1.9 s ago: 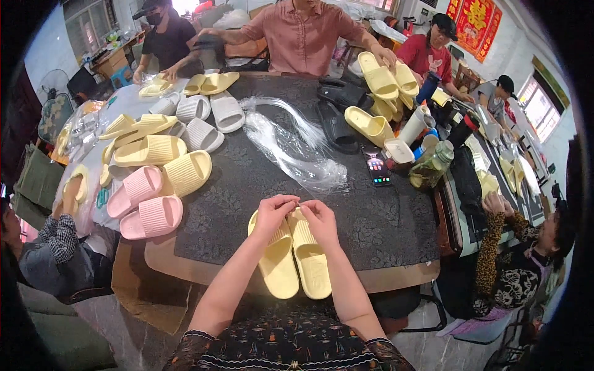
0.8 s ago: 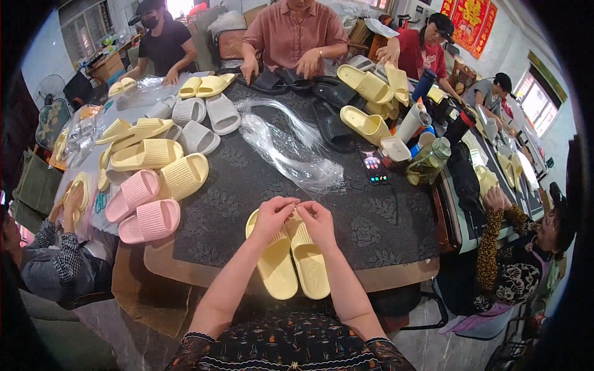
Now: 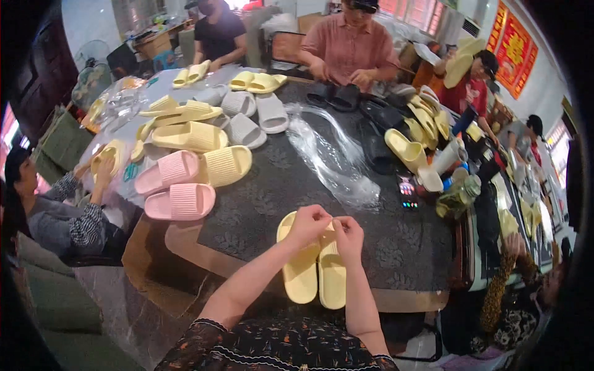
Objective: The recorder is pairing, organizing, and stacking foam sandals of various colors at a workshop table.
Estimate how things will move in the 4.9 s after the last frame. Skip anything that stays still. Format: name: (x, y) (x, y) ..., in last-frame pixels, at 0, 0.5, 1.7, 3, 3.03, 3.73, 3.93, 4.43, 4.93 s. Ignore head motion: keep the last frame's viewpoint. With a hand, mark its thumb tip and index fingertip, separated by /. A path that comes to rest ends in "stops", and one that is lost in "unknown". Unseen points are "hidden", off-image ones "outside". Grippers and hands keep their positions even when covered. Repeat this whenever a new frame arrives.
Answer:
yellow foam sandal: (298, 261) (298, 261) (377, 270) (424, 260) (424, 260) (424, 260) (424, 260) (424, 260) hidden
yellow foam sandal: (332, 266) (332, 266) (405, 260) (434, 262) (434, 262) (434, 262) (434, 262) (434, 262) hidden
pink foam sandal: (168, 172) (168, 172) (286, 249) (299, 261) (299, 261) (298, 266) stops
pink foam sandal: (180, 202) (180, 202) (313, 286) (337, 262) stops
left hand: (329, 218)/(328, 220) (224, 182)/(205, 171) (298, 269)/(298, 255) (286, 260)/(290, 240) (286, 260)/(289, 239) (309, 223)/(307, 221) (317, 220)/(315, 217) (321, 215)/(322, 214) (324, 219)/(324, 217)
right hand: (335, 221)/(335, 220) (348, 221)/(350, 220) (391, 268)/(399, 272) (346, 261)/(344, 251) (345, 261)/(344, 251) (331, 222)/(333, 216) (324, 221)/(323, 215) (336, 217)/(336, 217) (333, 219)/(332, 218)

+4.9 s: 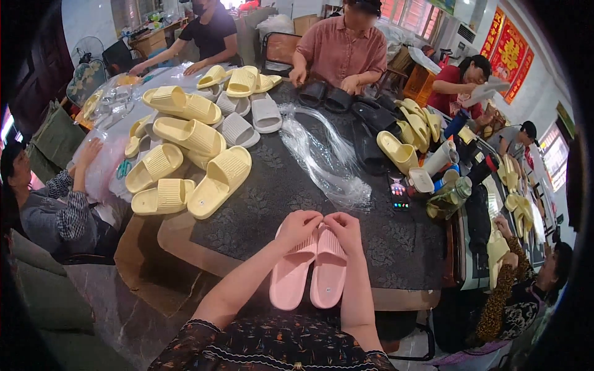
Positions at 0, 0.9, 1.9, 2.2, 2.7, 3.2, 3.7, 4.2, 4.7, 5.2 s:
pink foam sandal: (292, 266) (292, 266) (292, 259) (292, 257) (376, 273) (408, 251) (408, 257) stops
pink foam sandal: (329, 265) (329, 265) (333, 254) (331, 249) (409, 260) (432, 254) stops
yellow foam sandal: (189, 135) (189, 135) (201, 154) (213, 169) (224, 184) (226, 185) (290, 211) (291, 243) stops
yellow foam sandal: (220, 182) (220, 182) (220, 182) (254, 182) (263, 195) (262, 195) (317, 224) (339, 266) (330, 263) (328, 262)
left hand: (318, 218)/(318, 216) (316, 217)/(318, 218) (226, 170)/(214, 153) (241, 170)/(226, 165) (237, 181)/(235, 181) (235, 167)/(239, 176) (288, 227)/(298, 232) (295, 238)/(300, 242) (304, 246)/(310, 248) (310, 241)/(311, 237)
right hand: (328, 219)/(327, 218) (335, 216)/(335, 214) (300, 263)/(319, 257) (308, 253)/(320, 250) (394, 267)/(399, 264) (408, 251)/(420, 243) (301, 250)/(338, 220) (355, 233)/(347, 224) (321, 256)/(320, 242) (325, 233)/(325, 233)

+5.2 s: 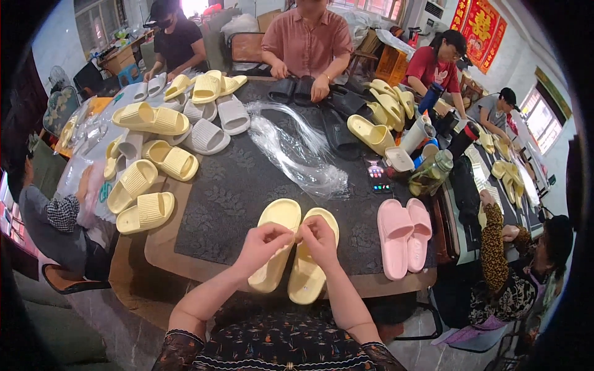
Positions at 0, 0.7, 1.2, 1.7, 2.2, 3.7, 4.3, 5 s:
yellow foam sandal: (275, 243) (275, 243) (275, 243) (275, 243) (275, 243) (314, 257) (335, 256) (393, 239)
yellow foam sandal: (313, 256) (313, 256) (313, 256) (313, 256) (313, 256) (351, 252) (369, 255) (417, 244)
yellow foam sandal: (132, 185) (132, 185) (132, 185) (132, 185) (132, 185) (216, 235) (254, 237) (267, 252)
yellow foam sandal: (146, 212) (146, 212) (146, 212) (146, 212) (146, 212) (249, 259) (281, 258) (303, 260)
left hand: (288, 236)/(288, 233) (296, 226)/(295, 224) (294, 228)/(293, 226) (292, 228)/(291, 226) (292, 222)/(292, 220) (227, 246)/(224, 240) (245, 246)/(239, 226) (263, 259)/(247, 228)
right hand: (302, 227)/(303, 226) (308, 219)/(308, 219) (310, 219)/(312, 217) (309, 222)/(309, 221) (306, 255)/(313, 254) (331, 255)/(341, 262) (352, 254)/(361, 260) (331, 262)/(344, 234)

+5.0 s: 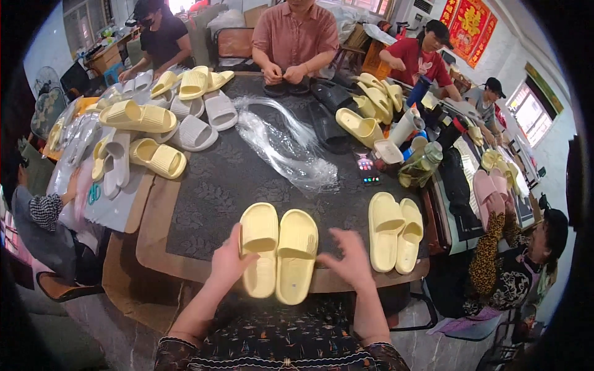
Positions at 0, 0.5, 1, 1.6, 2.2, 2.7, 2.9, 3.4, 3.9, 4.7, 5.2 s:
left hand: (255, 256)/(237, 226) (263, 242)/(250, 213) (283, 219)/(281, 215) (267, 198)/(269, 200) (291, 213)/(288, 210) (280, 210)/(279, 209) unknown
right hand: (324, 257)/(336, 228) (315, 255)/(315, 232) (313, 258)/(314, 236) (284, 218)/(287, 217) (291, 208)/(292, 203) (288, 212)/(290, 209) stops

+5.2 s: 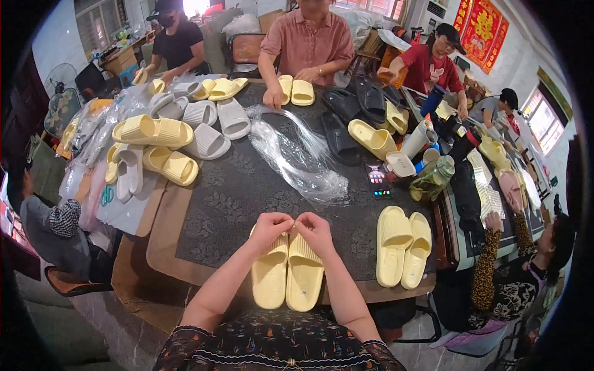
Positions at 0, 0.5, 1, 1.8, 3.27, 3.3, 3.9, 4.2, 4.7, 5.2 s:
yellow foam sandal: (269, 265) (269, 265) (269, 265) (297, 263) (397, 238) stops
yellow foam sandal: (304, 267) (304, 267) (308, 265) (334, 255) (418, 247) stops
yellow foam sandal: (178, 167) (178, 167) (181, 166) (235, 251) (252, 237) (253, 237) (240, 244) (267, 251) (274, 260) (271, 260)
yellow foam sandal: (159, 157) (159, 157) (159, 157) (259, 229) (281, 275) (282, 276) (332, 270) (311, 262) (310, 256) (309, 256)
left hand: (292, 223)/(293, 223) (291, 221)/(293, 219) (195, 161)/(174, 153) (240, 255)/(228, 253) (264, 248)/(248, 221) (266, 247)/(249, 221) (240, 236)/(225, 213) (270, 247)/(267, 219) (297, 262)/(299, 229) (312, 263)/(315, 236)
right hand: (297, 224)/(297, 223) (307, 220)/(308, 219) (295, 278)/(304, 267) (312, 259)/(322, 261) (305, 267)/(312, 249) (286, 276)/(291, 256) (345, 262)/(344, 251) (312, 254)/(309, 248) (337, 217)/(340, 214) (340, 256)/(345, 258)

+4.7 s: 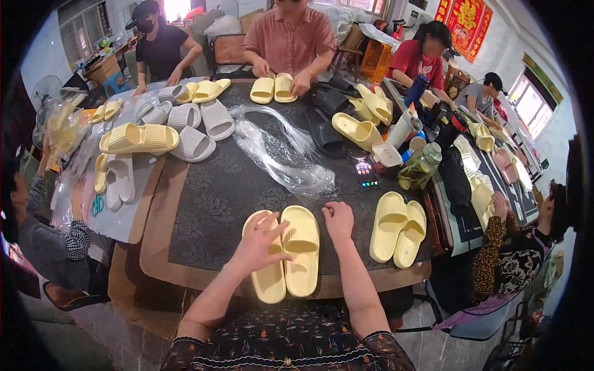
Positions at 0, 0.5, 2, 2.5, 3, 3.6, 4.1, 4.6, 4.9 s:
thin clear plastic tie: hidden hidden hidden (273, 238) (270, 248) (314, 276) (356, 258) (299, 229) (299, 243)
left hand: (288, 257)/(287, 224) (303, 257)/(304, 230) (278, 187)/(280, 181) (258, 219)/(257, 217) (268, 233)/(266, 233) (269, 223)/(267, 223) (270, 223)/(269, 223) (298, 214)/(295, 213) (301, 227)/(297, 226)
right hand: (325, 210)/(328, 207) (331, 248)/(336, 249) (398, 310)/(396, 311) (287, 275)/(293, 278) (270, 260)/(276, 264) (332, 270)/(332, 270) (393, 248)/(390, 253) (299, 246)/(299, 252) (298, 249)/(298, 245)

